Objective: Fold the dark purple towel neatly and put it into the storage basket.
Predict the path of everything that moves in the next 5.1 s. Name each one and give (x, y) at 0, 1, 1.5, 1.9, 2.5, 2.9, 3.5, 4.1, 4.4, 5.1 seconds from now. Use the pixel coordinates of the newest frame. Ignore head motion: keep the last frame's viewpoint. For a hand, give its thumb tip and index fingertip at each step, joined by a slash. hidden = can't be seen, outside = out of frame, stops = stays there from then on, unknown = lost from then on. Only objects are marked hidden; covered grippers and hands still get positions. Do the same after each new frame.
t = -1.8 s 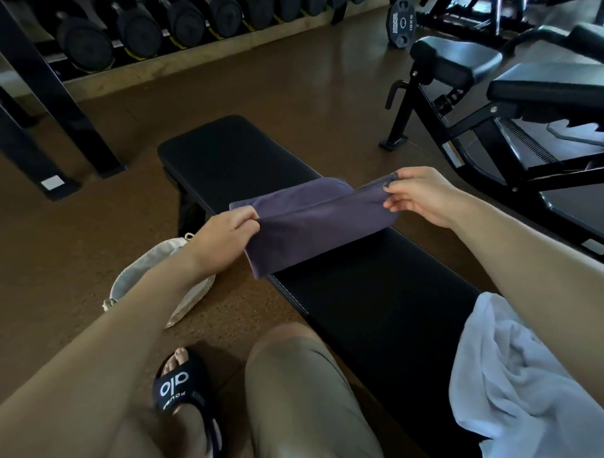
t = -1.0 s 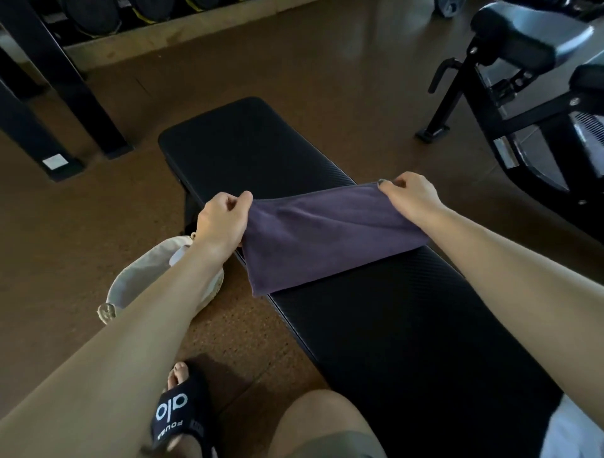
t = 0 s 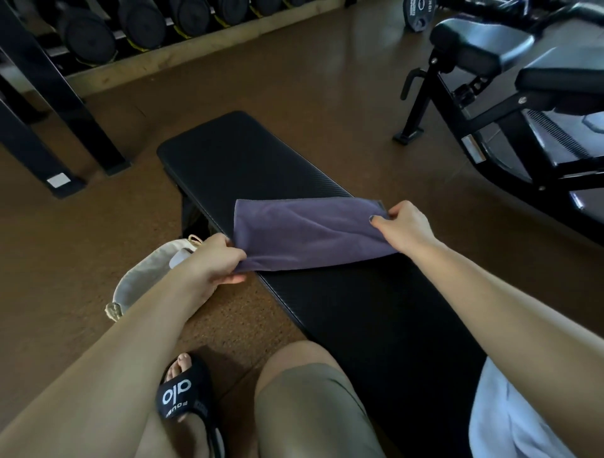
dark purple towel: (311, 233) (308, 244) (308, 245) (308, 247) (301, 239) (313, 246) (313, 250) (312, 253) (313, 253) (308, 252)
left hand: (245, 256)/(245, 248) (266, 233)/(259, 207) (244, 237)/(218, 215) (240, 226)/(225, 199) (365, 310)/(351, 271) (324, 319)/(333, 294) (327, 320)/(331, 297) (327, 327)/(328, 306) (323, 333)/(322, 308) (306, 313)/(304, 316)
right hand: (373, 215)/(389, 211) (344, 260)/(358, 228) (357, 235)/(374, 212) (365, 257)/(376, 258) (375, 259)/(383, 234) (381, 288)/(378, 276) (376, 266)/(378, 260) (378, 293)/(379, 284) (374, 296)/(382, 283) (371, 314)/(352, 286)

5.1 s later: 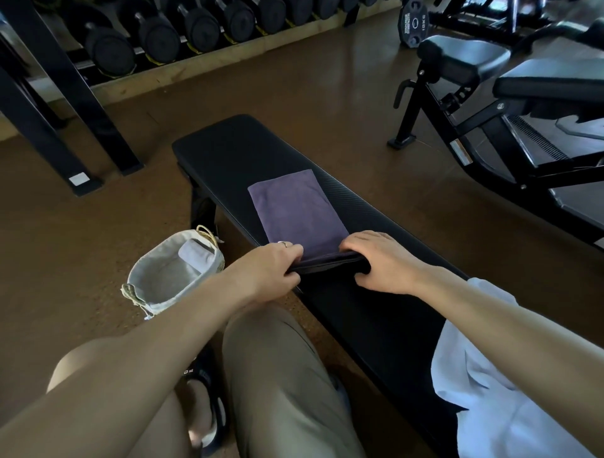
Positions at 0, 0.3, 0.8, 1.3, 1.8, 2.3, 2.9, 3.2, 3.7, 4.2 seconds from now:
dark purple towel: (300, 222) (298, 220) (297, 218) (296, 215) (297, 216) (296, 215) (298, 214) (295, 207) (292, 204) (289, 204)
left hand: (298, 271)/(295, 271) (291, 252)/(287, 253) (282, 242)/(284, 247) (286, 245)/(291, 230) (288, 245)/(289, 242) (285, 238)/(287, 226) (303, 266)/(304, 246) (290, 246)/(289, 236) (269, 213)/(269, 210) (268, 213)/(270, 209)
right hand: (354, 277)/(339, 254) (339, 235)/(339, 241) (340, 231)/(343, 237) (340, 247)/(328, 231) (342, 232)/(339, 223) (341, 235)/(332, 224) (339, 252)/(326, 233) (337, 229)/(329, 217) (326, 197)/(326, 194) (320, 190)/(324, 186)

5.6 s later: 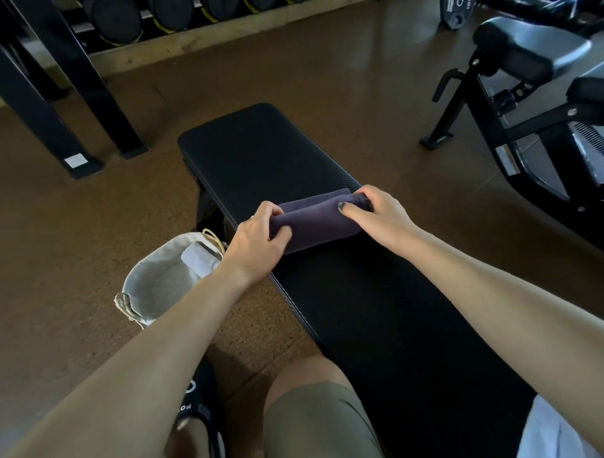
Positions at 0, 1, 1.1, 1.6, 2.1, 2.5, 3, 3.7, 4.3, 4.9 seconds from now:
dark purple towel: (316, 222) (315, 218) (317, 217) (305, 220) (263, 252) (173, 272) (174, 295) (174, 276) (178, 274) (180, 270)
left hand: (285, 225)/(285, 218) (285, 221)/(296, 211) (296, 223)/(296, 211) (278, 223)/(275, 218) (250, 234)/(245, 241) (177, 248)/(181, 265) (160, 305)/(177, 276) (166, 265)/(162, 270) (175, 269)/(166, 278) (180, 268)/(161, 274)
right hand: (343, 201)/(348, 202) (342, 210)/(335, 204) (339, 222)/(332, 206) (322, 220)/(323, 213) (277, 258)/(289, 266) (177, 285)/(182, 287) (150, 293)/(154, 273) (174, 286)/(183, 284) (180, 290)/(189, 274) (180, 289)/(185, 269)

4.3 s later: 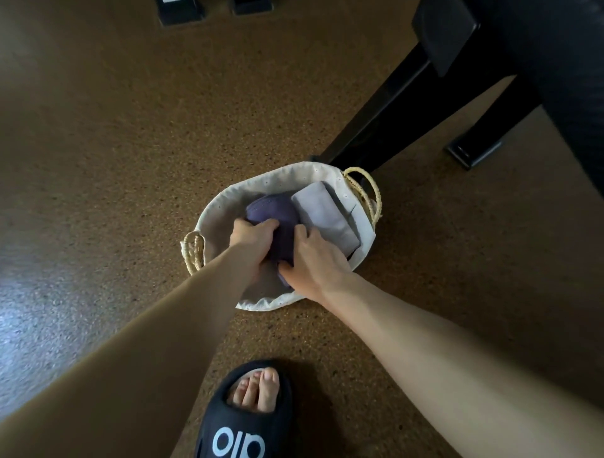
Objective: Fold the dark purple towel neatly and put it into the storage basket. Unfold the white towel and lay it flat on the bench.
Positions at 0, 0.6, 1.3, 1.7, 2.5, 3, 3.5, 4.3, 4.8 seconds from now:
dark purple towel: (278, 227) (283, 221) (279, 229) (279, 224) (282, 221) (308, 274) stops
left hand: (278, 219)/(256, 224) (285, 218)/(250, 214) (279, 226)/(261, 222) (267, 218)/(254, 220) (287, 248)/(263, 217) (339, 290)/(303, 205) unknown
right hand: (280, 260)/(297, 235) (279, 256)/(293, 223) (273, 250)/(296, 224) (280, 249)/(297, 217) (281, 259)/(297, 223) (347, 272)/(342, 228) unknown

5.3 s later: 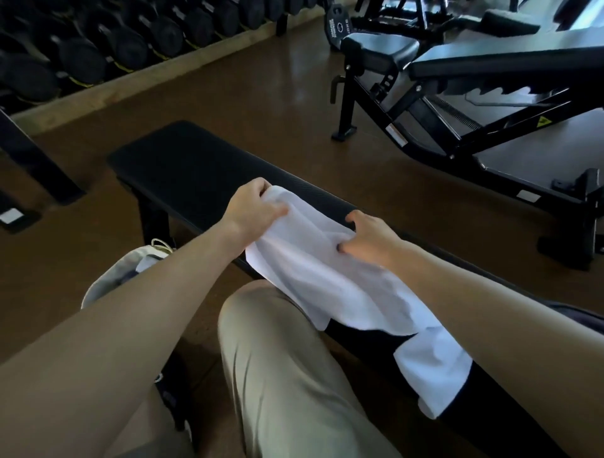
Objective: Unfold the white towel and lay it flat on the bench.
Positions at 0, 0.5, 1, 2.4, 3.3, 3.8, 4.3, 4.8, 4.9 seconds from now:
large white towel: (354, 288) (341, 259) (312, 247) (285, 220) (263, 218) (251, 213) (268, 213) (270, 219) (270, 219)
left hand: (287, 203)/(277, 201) (255, 172)/(261, 178) (246, 180)/(239, 174) (215, 206)/(214, 213) (168, 187)/(170, 199) (148, 177)/(135, 178) (302, 234)/(291, 204) (325, 256)/(308, 218) (326, 258)/(309, 217)
right hand: (341, 246)/(346, 222) (312, 199)/(313, 184) (269, 184)/(272, 193) (279, 156)/(285, 166) (261, 142)/(269, 152) (235, 134)/(248, 144) (296, 189)/(308, 187) (335, 235)/(346, 230) (346, 223)/(355, 224)

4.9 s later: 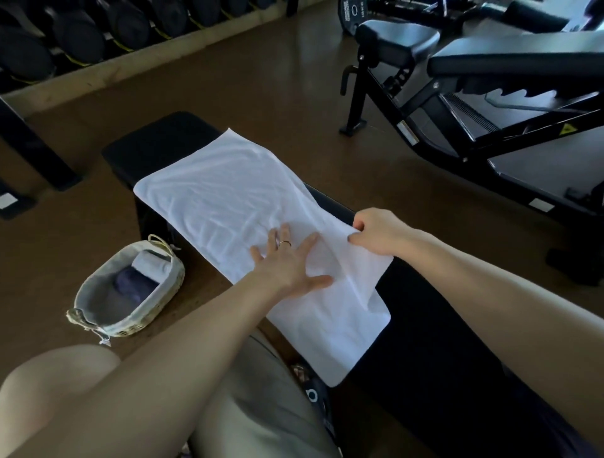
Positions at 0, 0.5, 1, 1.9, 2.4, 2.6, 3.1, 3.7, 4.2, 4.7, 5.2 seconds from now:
large white towel: (272, 238) (285, 239) (282, 238) (284, 243) (285, 236) (281, 238) (280, 240) (274, 250) (275, 240) (264, 231) (261, 231)
left hand: (330, 276)/(313, 229) (360, 320)/(355, 258) (369, 352)/(371, 289) (340, 345)/(320, 328) (294, 282)/(289, 243) (246, 254)/(237, 223) (239, 224)/(234, 198) (195, 183)/(192, 169) (156, 176)/(138, 168) (131, 176)/(134, 184) (123, 180)/(117, 183)
right hand: (353, 238)/(363, 239) (386, 230)/(399, 239) (395, 238)/(399, 231) (344, 249)/(341, 224) (298, 257)/(298, 229) (304, 261)/(308, 234) (256, 223)/(262, 202) (230, 176)/(237, 165) (235, 141)/(234, 132) (239, 132)/(236, 134) (232, 119)/(238, 122)

